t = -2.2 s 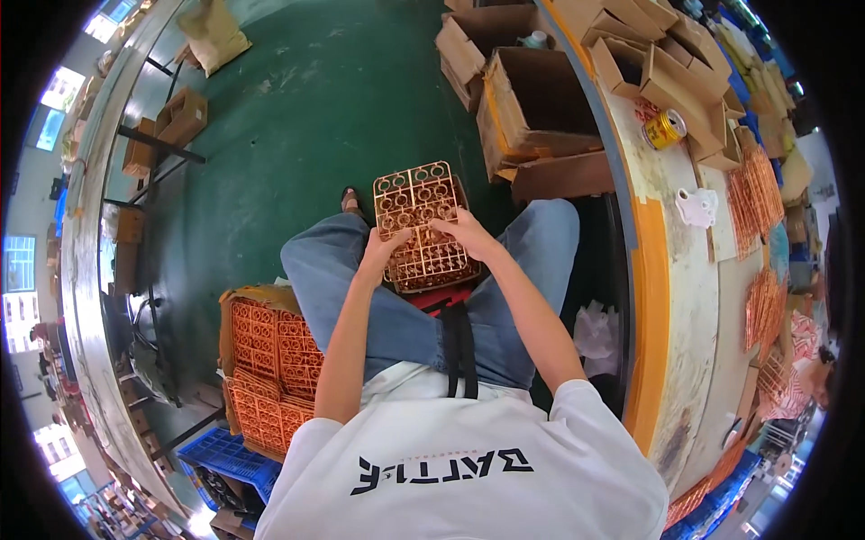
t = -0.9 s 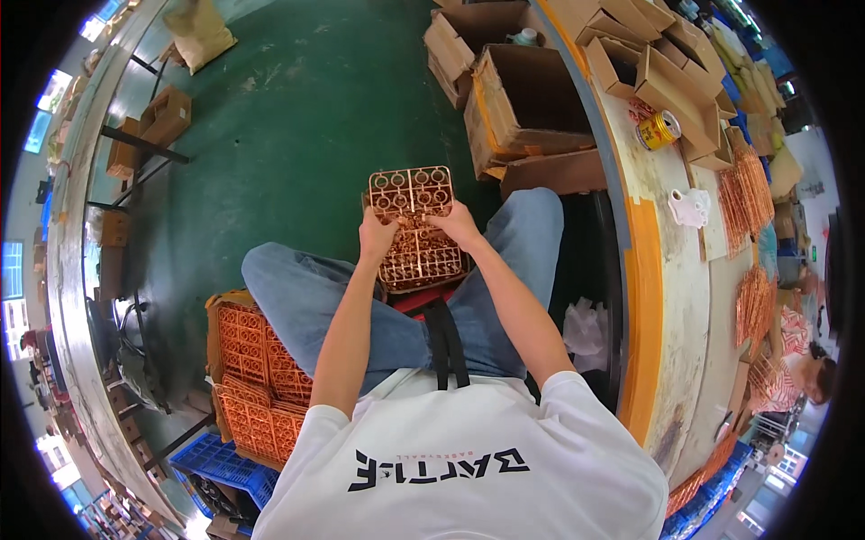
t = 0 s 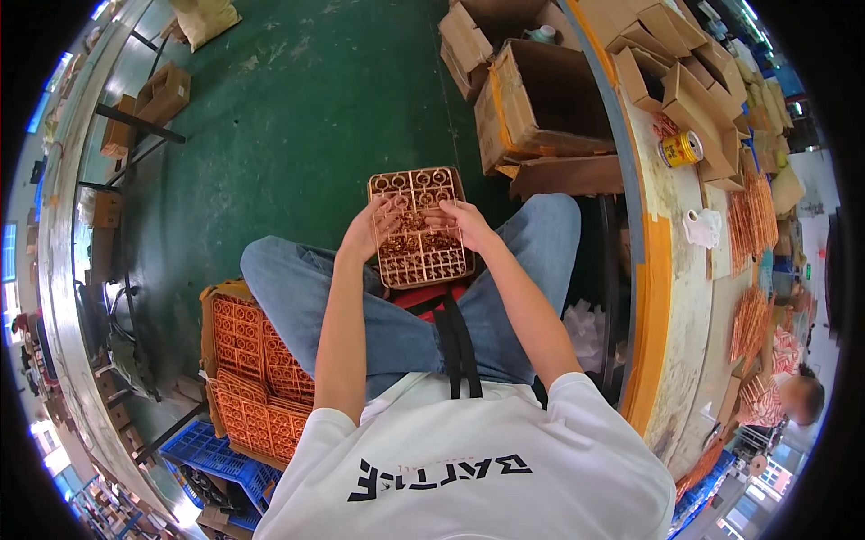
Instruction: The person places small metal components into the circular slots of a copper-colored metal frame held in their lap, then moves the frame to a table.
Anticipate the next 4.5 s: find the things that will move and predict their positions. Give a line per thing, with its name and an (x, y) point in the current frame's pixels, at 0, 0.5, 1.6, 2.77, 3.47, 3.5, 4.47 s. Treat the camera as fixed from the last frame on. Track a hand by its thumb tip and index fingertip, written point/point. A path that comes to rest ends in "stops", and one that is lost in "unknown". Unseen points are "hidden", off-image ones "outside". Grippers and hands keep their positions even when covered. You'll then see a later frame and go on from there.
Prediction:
copper-colored ring frame: (418, 227) (418, 242) (425, 245) (396, 252) (385, 256) (391, 256) (704, 320)
left hand: (380, 198)/(392, 198) (402, 216)/(393, 208) (395, 205)/(398, 208) (390, 214)/(386, 208) (374, 215)/(374, 209) (383, 215)/(383, 210) (492, 206)/(498, 198)
right hand: (444, 205)/(439, 204) (433, 217)/(431, 212) (447, 197)/(445, 191) (417, 218)/(419, 220) (417, 225)/(415, 218) (429, 225)/(426, 218) (721, 345)/(724, 336)

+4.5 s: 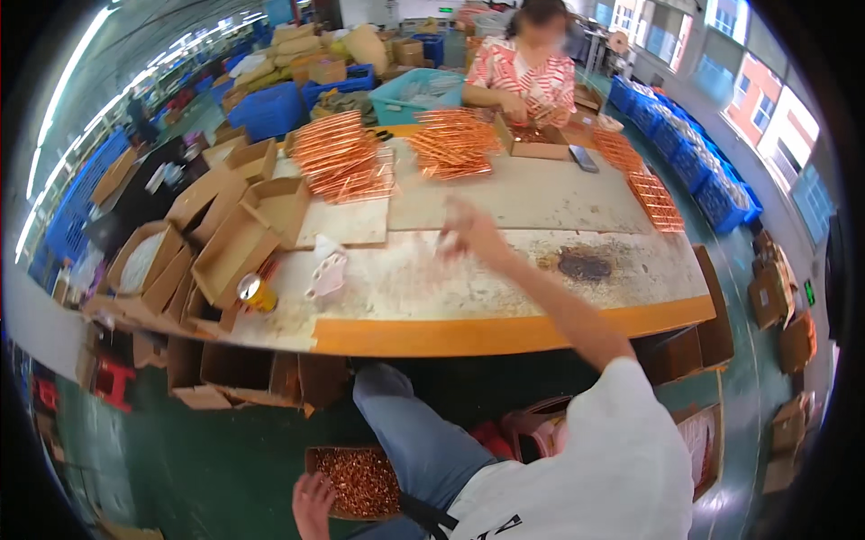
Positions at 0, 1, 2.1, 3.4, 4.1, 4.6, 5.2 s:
copper-colored ring frame: (419, 263) (557, 193) stops
copper-colored ring frame: (655, 201) (662, 205) (315, 507) (339, 495) (344, 496) (344, 499) (341, 503)
left hand: (300, 495)/(302, 476) (290, 478)/(291, 477) (323, 515)/(318, 515) (338, 501)/(334, 504) (338, 506)/(337, 501) (328, 509)/(331, 505) (328, 506)/(331, 503)
right hand: (445, 235)/(438, 226) (660, 217)/(670, 212) (325, 491)/(328, 489) (338, 482)/(338, 477) (344, 481)/(342, 482) (346, 478)/(344, 485) (326, 481)/(328, 481)

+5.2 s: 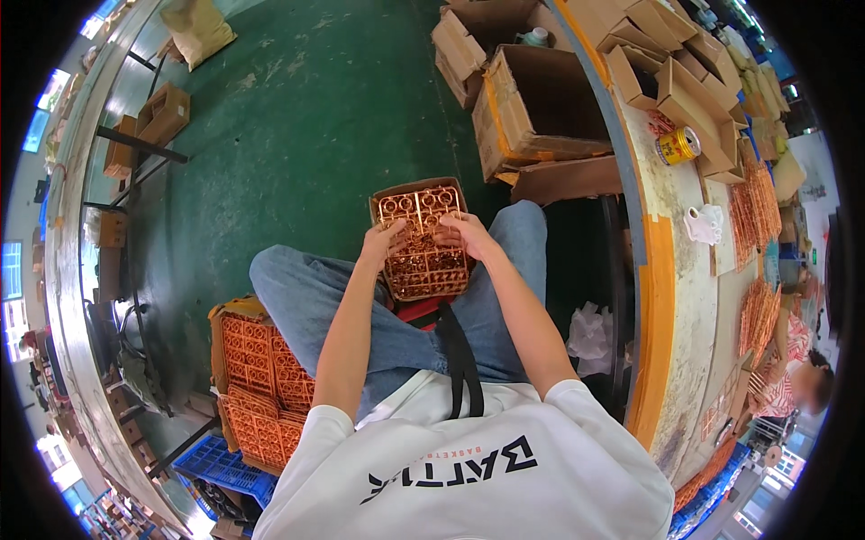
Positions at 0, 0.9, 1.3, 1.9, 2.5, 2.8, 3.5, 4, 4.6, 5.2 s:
copper-colored ring frame: (423, 243) (427, 256) (423, 256) (422, 257) (421, 261) (421, 257) (430, 263) (429, 254) (619, 278) (723, 434)
left hand: (404, 223)/(403, 223) (411, 233)/(407, 232) (412, 228)/(394, 225) (407, 234)/(402, 229) (399, 224)/(398, 217) (398, 224)/(396, 219) (388, 224)/(387, 222) (370, 217)/(367, 213) (431, 171)/(439, 161) (546, 308)/(540, 302)
right hand: (444, 218)/(441, 218) (438, 231)/(436, 232) (445, 237)/(436, 231) (439, 217)/(439, 215) (436, 219)/(431, 216) (429, 221)/(432, 222) (422, 230)/(419, 226) (421, 225)/(427, 215) (549, 250)/(534, 230) (700, 460)/(700, 467)

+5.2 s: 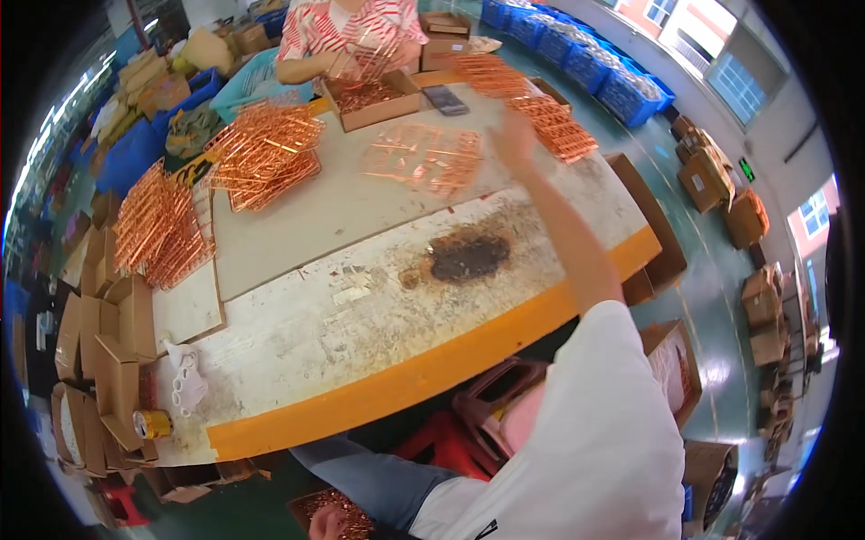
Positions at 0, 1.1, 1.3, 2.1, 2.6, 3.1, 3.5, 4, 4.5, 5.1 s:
copper-colored ring frame: (557, 130) (502, 226) (280, 500) outside outside outside outside outside stops
left hand: (333, 516)/(334, 508) (343, 489)/(327, 466) (326, 524)/(304, 507) outside outside outside outside outside outside outside
right hand: (485, 127)/(498, 117) (526, 245)/(528, 216) (351, 536)/(314, 520) (319, 536)/(316, 532) (326, 530)/(323, 530) (312, 538)/(317, 537) (306, 537)/(313, 534) outside/(328, 538) (322, 538)/(325, 535) (336, 522)/(335, 528)

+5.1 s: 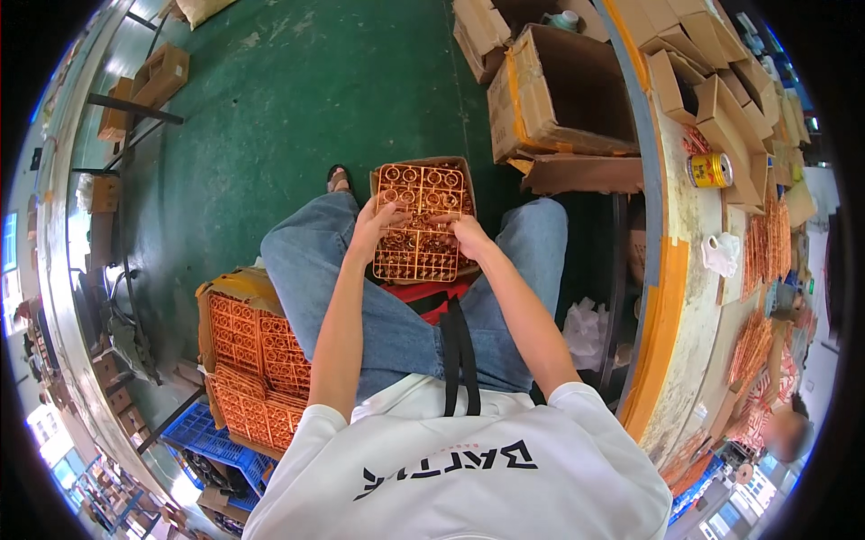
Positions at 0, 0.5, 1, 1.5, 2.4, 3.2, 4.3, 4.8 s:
copper-colored ring frame: (418, 223) (424, 231) (422, 238) (423, 247) (415, 262) (413, 264) (675, 440) (688, 431)
copper-colored ring frame: hidden hidden hidden hidden hidden hidden (667, 518) (643, 508)
left hand: (391, 205)/(390, 193) (398, 216)/(399, 209) (407, 218)/(401, 212) (402, 225)/(403, 219) (402, 219)/(396, 218) (398, 222)/(390, 214) (578, 273)/(570, 263) (580, 272)/(570, 253)
right hand: (446, 229)/(433, 220) (452, 211)/(442, 200) (439, 213)/(440, 211) (440, 223)/(432, 217) (433, 223)/(443, 221) (432, 220)/(429, 208) (687, 468)/(684, 459) (633, 503)/(635, 510)

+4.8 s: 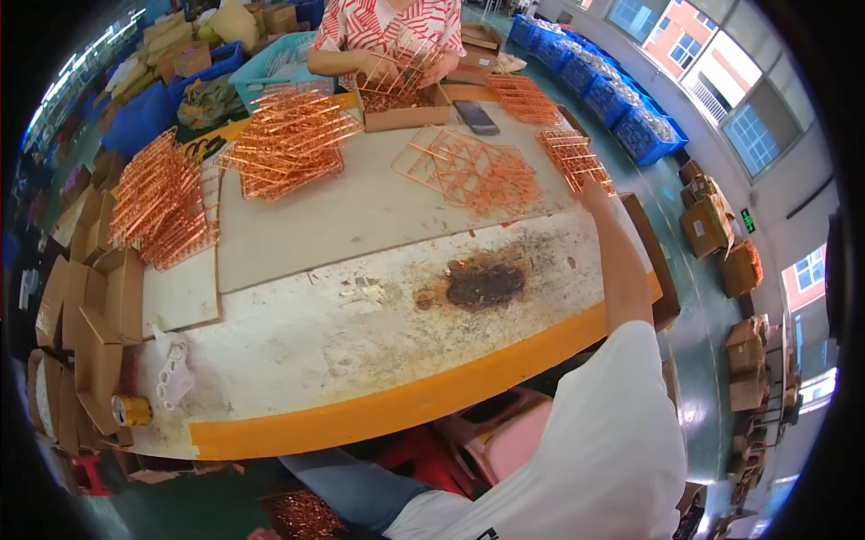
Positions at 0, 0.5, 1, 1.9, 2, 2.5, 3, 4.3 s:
copper-colored ring frame: (577, 162) (638, 154) outside outside outside outside outside outside
left hand: outside/(260, 532) (274, 482)/(275, 477) outside outside outside outside outside outside
right hand: (572, 187)/(582, 175) (636, 196)/(638, 183) outside outside outside outside outside/(295, 535) outside

